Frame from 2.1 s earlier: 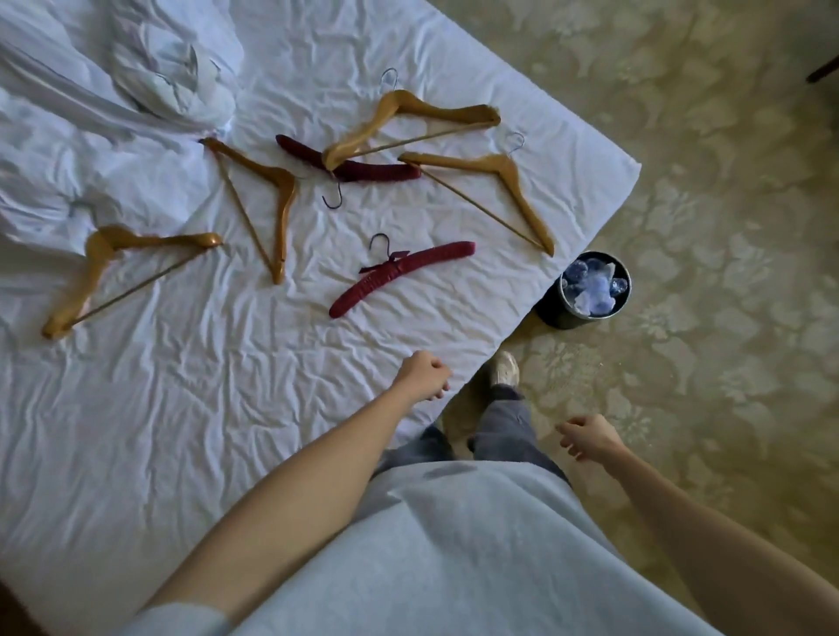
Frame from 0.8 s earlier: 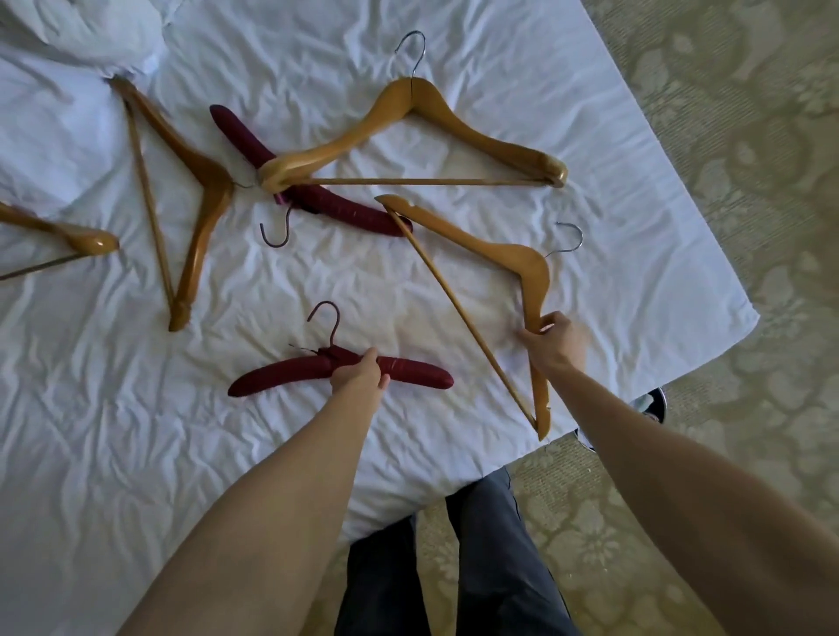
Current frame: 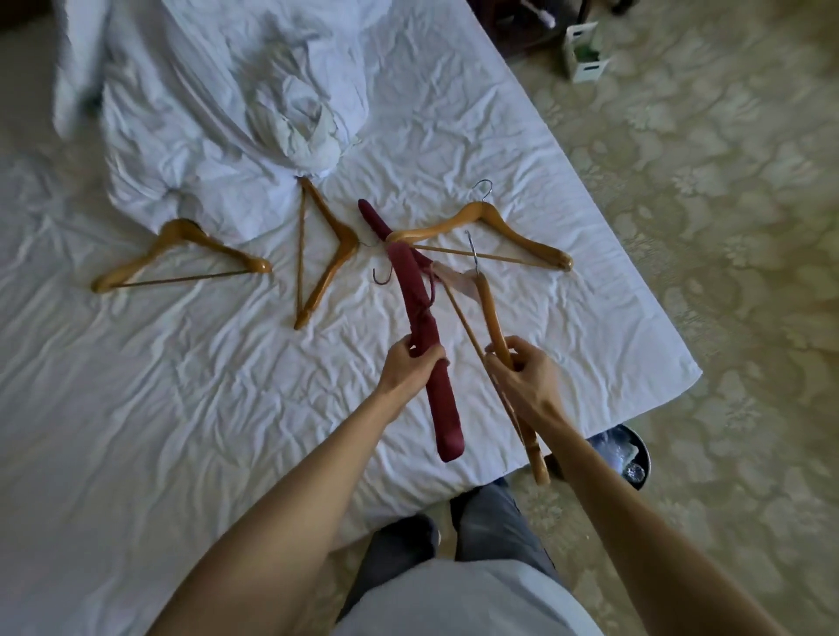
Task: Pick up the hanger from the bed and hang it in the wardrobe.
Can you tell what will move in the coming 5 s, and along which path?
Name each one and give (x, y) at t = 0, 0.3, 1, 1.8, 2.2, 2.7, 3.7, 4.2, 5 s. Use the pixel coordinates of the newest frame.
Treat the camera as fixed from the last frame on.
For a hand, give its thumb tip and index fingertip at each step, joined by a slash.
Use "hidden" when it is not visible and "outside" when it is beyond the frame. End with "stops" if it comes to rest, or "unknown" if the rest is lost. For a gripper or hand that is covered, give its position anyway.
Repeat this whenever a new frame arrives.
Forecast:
red padded hanger: (421, 319) (362, 346) outside hidden hidden hidden hidden hidden hidden
slim wooden hanger: (482, 291) (372, 316) outside hidden hidden hidden hidden hidden hidden
left hand: (442, 352)/(439, 352) (396, 360)/(390, 363) outside unknown
right hand: (489, 358)/(487, 355) (403, 359)/(402, 362) outside unknown

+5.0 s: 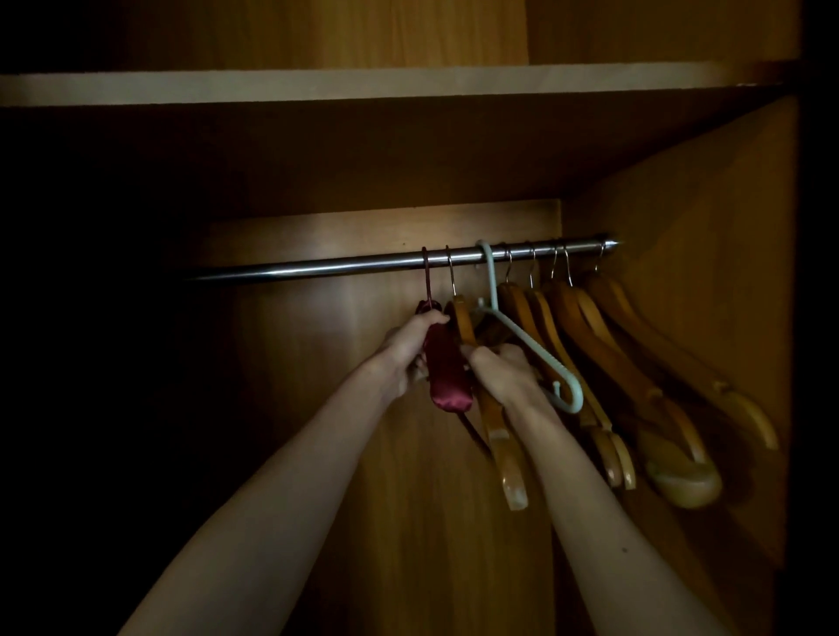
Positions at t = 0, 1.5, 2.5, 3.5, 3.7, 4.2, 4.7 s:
left hand: (454, 316)/(451, 332) outside unknown
right hand: (461, 345)/(462, 354) outside unknown

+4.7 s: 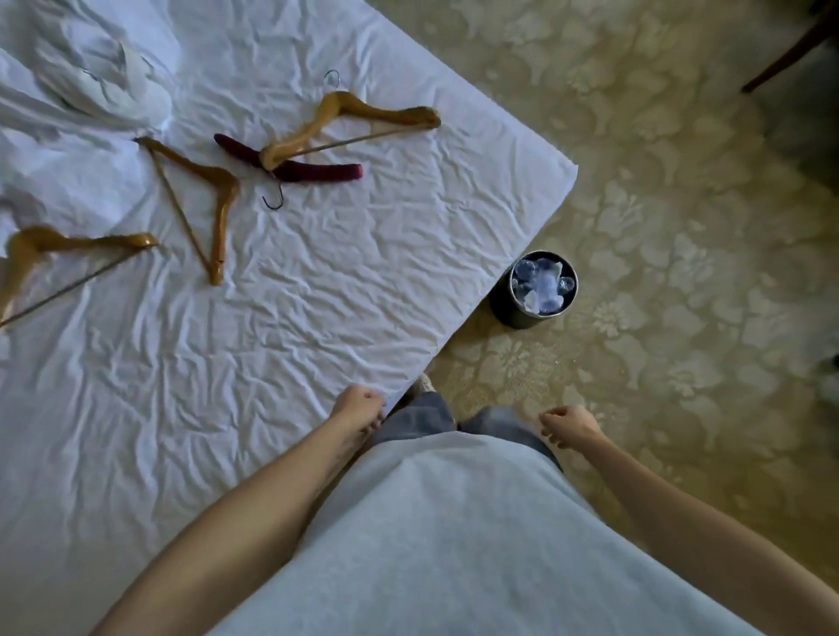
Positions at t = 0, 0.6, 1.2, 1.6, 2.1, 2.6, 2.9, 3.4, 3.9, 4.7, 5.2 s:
red padded hanger: (285, 169) (285, 169) (285, 169) (289, 169) (278, 175) (273, 150) (210, 147) outside hidden hidden hidden
wide-shouldered wooden hanger: (338, 105) (338, 105) (338, 105) (339, 102) (353, 78) (297, 77) (223, 64) outside hidden hidden hidden
left hand: (381, 404)/(383, 421) (379, 228)/(387, 235) (313, 164)/(322, 163) (309, 165)/(312, 177) (302, 173)/(303, 188) (286, 144)/(296, 162) (241, 138)/(243, 154) outside unknown
right hand: (547, 421)/(546, 434) (462, 239)/(460, 245) (379, 115)/(377, 123) (371, 114)/(376, 103) (387, 112)/(389, 110) (336, 113)/(336, 112) (282, 103)/(289, 104) outside unknown

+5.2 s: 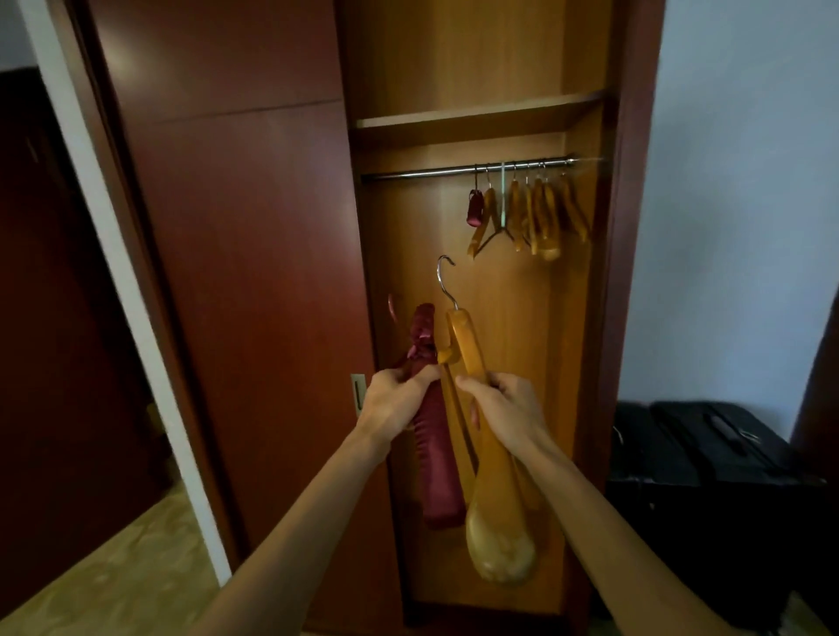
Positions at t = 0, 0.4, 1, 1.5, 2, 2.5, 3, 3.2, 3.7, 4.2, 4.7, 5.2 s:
red padded hanger: (423, 363) (408, 261) (425, 209) (440, 200) (445, 206) (445, 210) (435, 209) (436, 213) hidden hidden hidden hidden
wide-shouldered wooden hanger: (463, 332) (431, 245) (438, 194) (456, 193) (459, 197) (457, 199) (448, 201) (446, 207) hidden hidden hidden hidden
left hand: (445, 365)/(440, 380) (423, 265)/(422, 276) (433, 200)/(427, 209) (451, 190)/(444, 195) (454, 199)/(449, 204) (454, 204)/(452, 209) (440, 209)/(443, 223) (435, 253)/(439, 257) (448, 438)/(447, 439) (435, 583)/(429, 585) outside outside
right hand: (457, 376)/(465, 409) (428, 272)/(429, 290) (435, 211)/(436, 222) (450, 203)/(453, 209) (454, 210)/(456, 216) (454, 213)/(452, 221) (452, 222)/(449, 225) (459, 246)/(451, 246) (460, 427)/(455, 428) outside outside outside

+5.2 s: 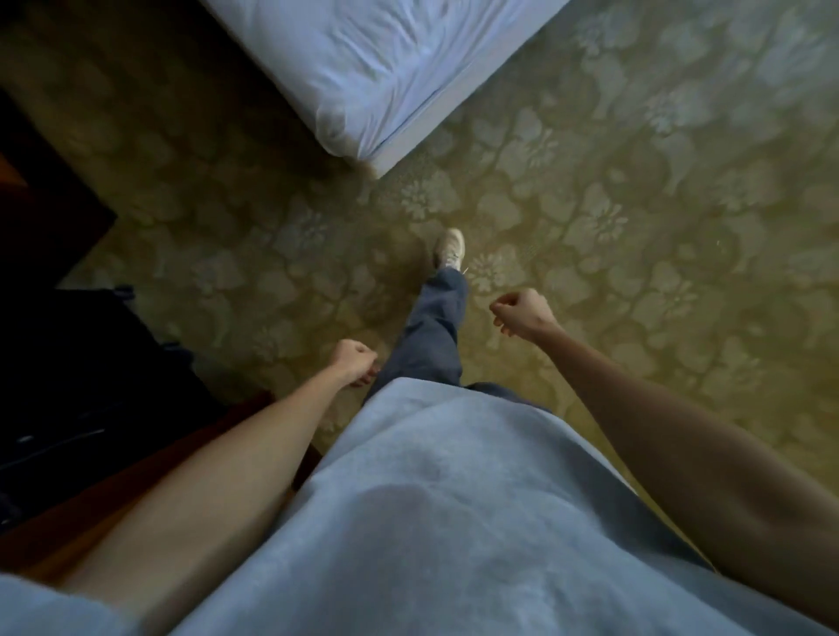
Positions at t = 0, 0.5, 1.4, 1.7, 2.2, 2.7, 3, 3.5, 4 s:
left hand: (371, 357)/(375, 368) (467, 142)/(469, 151) outside outside outside outside outside outside outside
right hand: (499, 308)/(495, 318) (627, 146)/(617, 158) outside outside outside outside outside outside outside

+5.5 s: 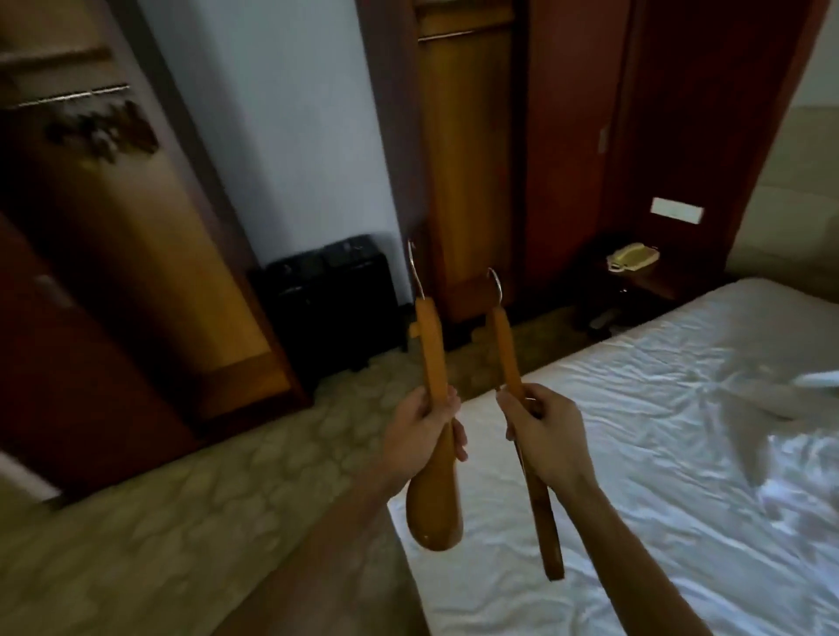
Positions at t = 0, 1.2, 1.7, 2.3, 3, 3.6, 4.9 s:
wide-shouldered wooden hanger: (429, 323) (75, 205) (36, 187) (9, 148) (31, 122) (39, 118) (54, 136)
slim wooden hanger: (501, 328) (85, 184) (47, 172) outside (18, 120) (26, 118) (33, 122)
left hand: (455, 397)/(459, 407) (91, 222)/(100, 233) (54, 198)/(64, 206) (11, 160)/(21, 166) (32, 134)/(39, 137) (37, 130)/(44, 134) (52, 148)/(58, 152)
right hand: (500, 392)/(499, 409) (116, 219)/(119, 228) (75, 199)/(77, 210) (20, 163)/(19, 171) (38, 133)/(41, 138) (41, 129)/(51, 136) (54, 142)/(63, 142)

